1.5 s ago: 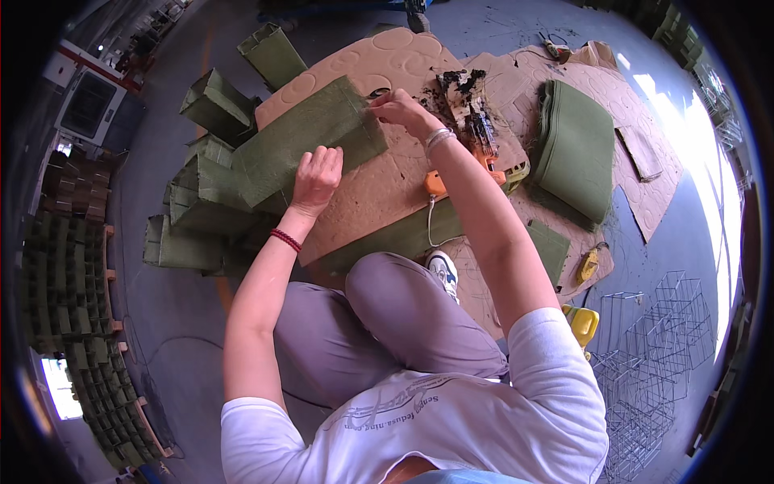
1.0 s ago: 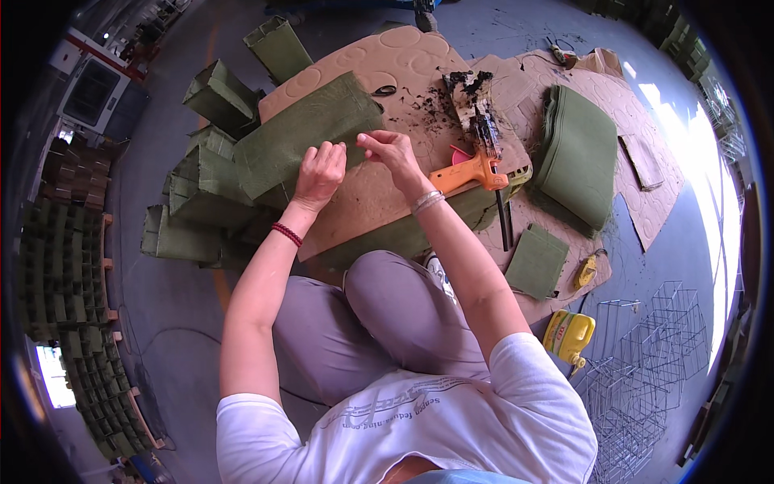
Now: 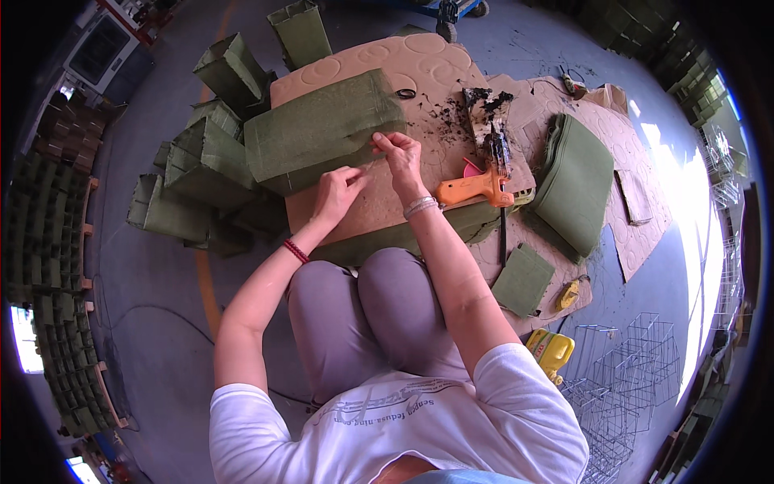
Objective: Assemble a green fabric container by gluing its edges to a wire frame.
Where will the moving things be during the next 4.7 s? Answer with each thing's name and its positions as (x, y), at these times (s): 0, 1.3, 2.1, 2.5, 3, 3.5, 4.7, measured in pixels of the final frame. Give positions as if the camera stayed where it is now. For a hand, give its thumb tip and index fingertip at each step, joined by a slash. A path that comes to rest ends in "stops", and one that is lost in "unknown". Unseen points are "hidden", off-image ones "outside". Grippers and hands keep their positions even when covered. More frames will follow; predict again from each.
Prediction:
left hand: (368, 182)/(360, 168) (376, 140)/(373, 149) (389, 134)/(389, 147) (389, 135)/(391, 144) (378, 142)/(385, 140) (377, 149)/(381, 149) (361, 146)/(373, 164)
right hand: (373, 133)/(374, 139) (400, 130)/(400, 134) (398, 129)/(397, 135) (362, 130)/(387, 83) (362, 152)/(387, 100) unknown

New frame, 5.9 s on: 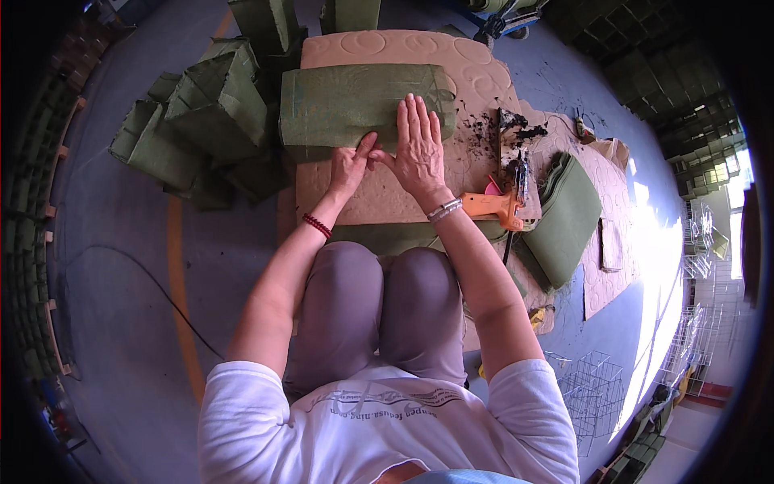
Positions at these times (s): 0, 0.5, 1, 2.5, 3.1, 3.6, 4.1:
left hand: (374, 133)/(378, 154) (350, 126)/(358, 145) (353, 137)/(359, 160) (331, 134)/(341, 159) (311, 143)/(318, 167) (311, 143)/(315, 166) (307, 138)/(317, 161)
right hand: (369, 155)/(404, 102) (350, 159)/(384, 100) unknown

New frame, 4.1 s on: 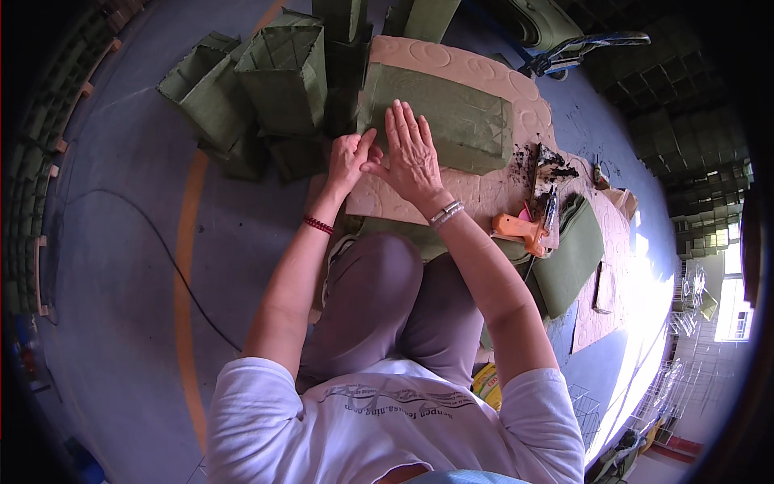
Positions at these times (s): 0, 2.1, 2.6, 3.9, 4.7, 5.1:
left hand: (375, 130)/(375, 154) (360, 111)/(358, 96) (388, 125)/(395, 91) (422, 143)/(434, 106) (425, 142)/(435, 108) (422, 135)/(430, 102)
right hand: (361, 168)/(392, 109) (359, 161)/(373, 107) (434, 130)/(447, 101) (432, 143)/(440, 116) (460, 149)/(466, 124) (429, 136)/(439, 104)

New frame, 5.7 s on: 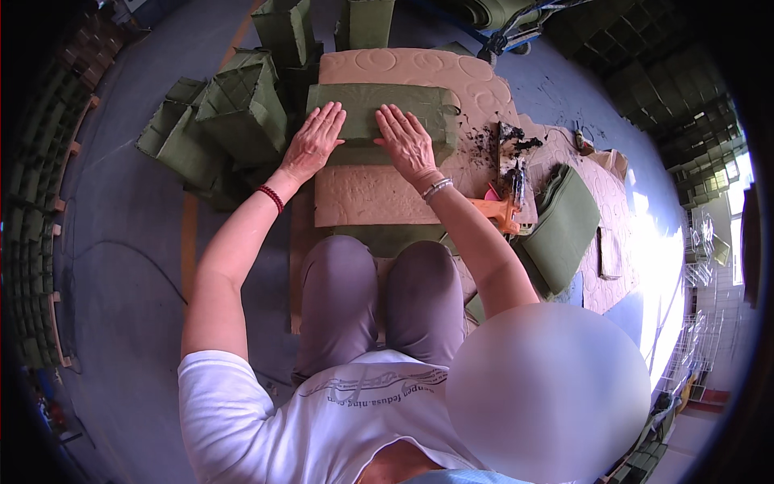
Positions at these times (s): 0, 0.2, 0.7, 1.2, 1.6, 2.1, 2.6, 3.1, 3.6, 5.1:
left hand: (340, 141)/(342, 110) (336, 141)/(340, 110) (354, 140)/(351, 103) (349, 141)/(350, 109) (356, 136)/(357, 103) (364, 136)/(365, 107) (327, 136)/(311, 106) (312, 122)/(312, 131) (311, 150)/(314, 150) (273, 131)/(273, 129)
right hand: (376, 141)/(379, 111) (356, 146)/(358, 116) (396, 141)/(402, 110) (415, 139)/(416, 114) (392, 136)/(397, 103) (381, 135)/(380, 110) (441, 144)/(449, 139) (445, 144)/(444, 150) (449, 148)/(441, 151) (443, 169)/(430, 162)

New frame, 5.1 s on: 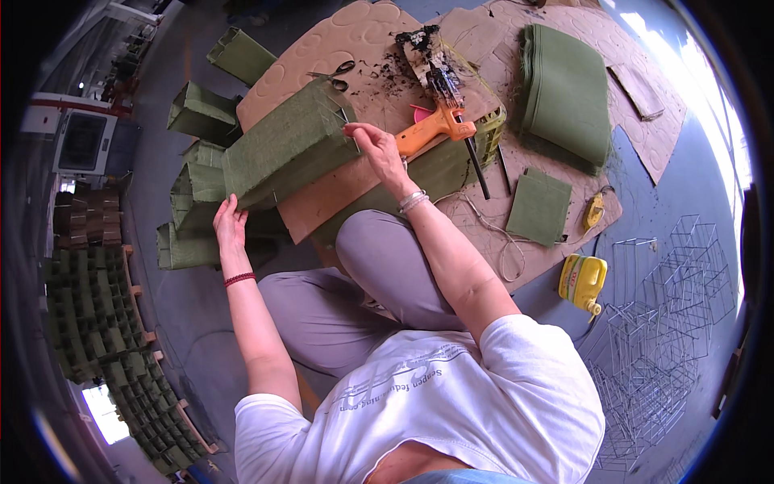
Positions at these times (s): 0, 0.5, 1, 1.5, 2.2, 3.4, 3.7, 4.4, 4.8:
green fabric container with wire frame: (290, 145) (278, 137) (275, 116) (277, 122) (267, 138) (279, 148) (278, 151) (288, 142) (291, 153)
orange hot glue gun: (443, 117) (443, 117) (443, 117) (443, 117) (439, 113) (442, 110) (451, 116) (421, 74) (248, 211)
left hand: (230, 195)/(232, 193) (208, 180)/(211, 176) (214, 124)/(211, 119) (239, 140)/(237, 132) (293, 146)/(283, 135) (226, 126)/(227, 125) (229, 130)/(227, 130) (236, 126)/(235, 124) (239, 137)/(239, 137)
right hand: (355, 129)/(347, 129) (333, 137)/(334, 138) (339, 153)/(338, 157) (356, 152)/(349, 154) (416, 121)/(435, 122) (412, 119)/(452, 126) (441, 124)/(450, 123) (450, 82)/(437, 67) (332, 202)/(328, 183)

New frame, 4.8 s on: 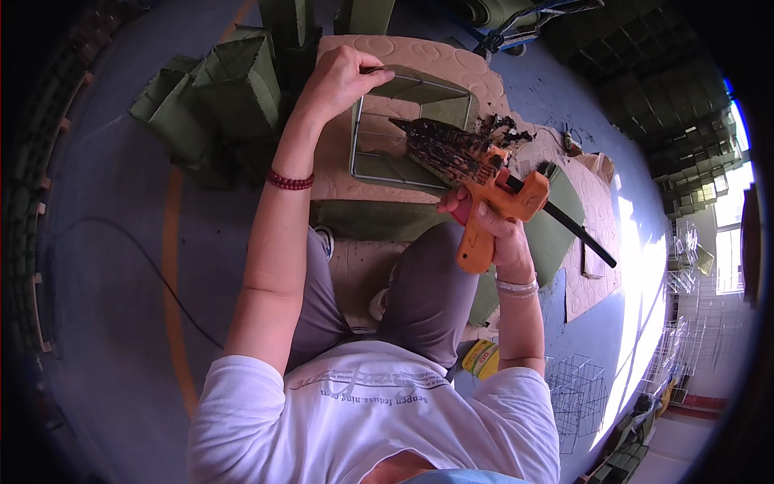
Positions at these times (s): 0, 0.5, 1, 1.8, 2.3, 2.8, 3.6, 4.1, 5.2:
orange hot glue gun: (484, 175) (468, 153) (466, 155) (466, 160) (464, 160) (458, 169) (455, 182) (450, 198) (451, 213)
left hand: (389, 76)/(377, 72) (392, 78)/(378, 74) (395, 77)/(380, 73) (394, 77)/(380, 74) (395, 76)/(382, 73) (391, 80)/(379, 75) (389, 80)/(371, 81) (382, 78)/(353, 81) (385, 86)/(369, 85)
right hand: (475, 210)/(460, 189) (461, 182)/(449, 174) (459, 178)/(449, 178) (456, 188)/(445, 183) (459, 187)/(448, 181) (454, 201)/(442, 194) (450, 215)/(442, 208) (442, 229)/(439, 224) (443, 246)/(440, 238)

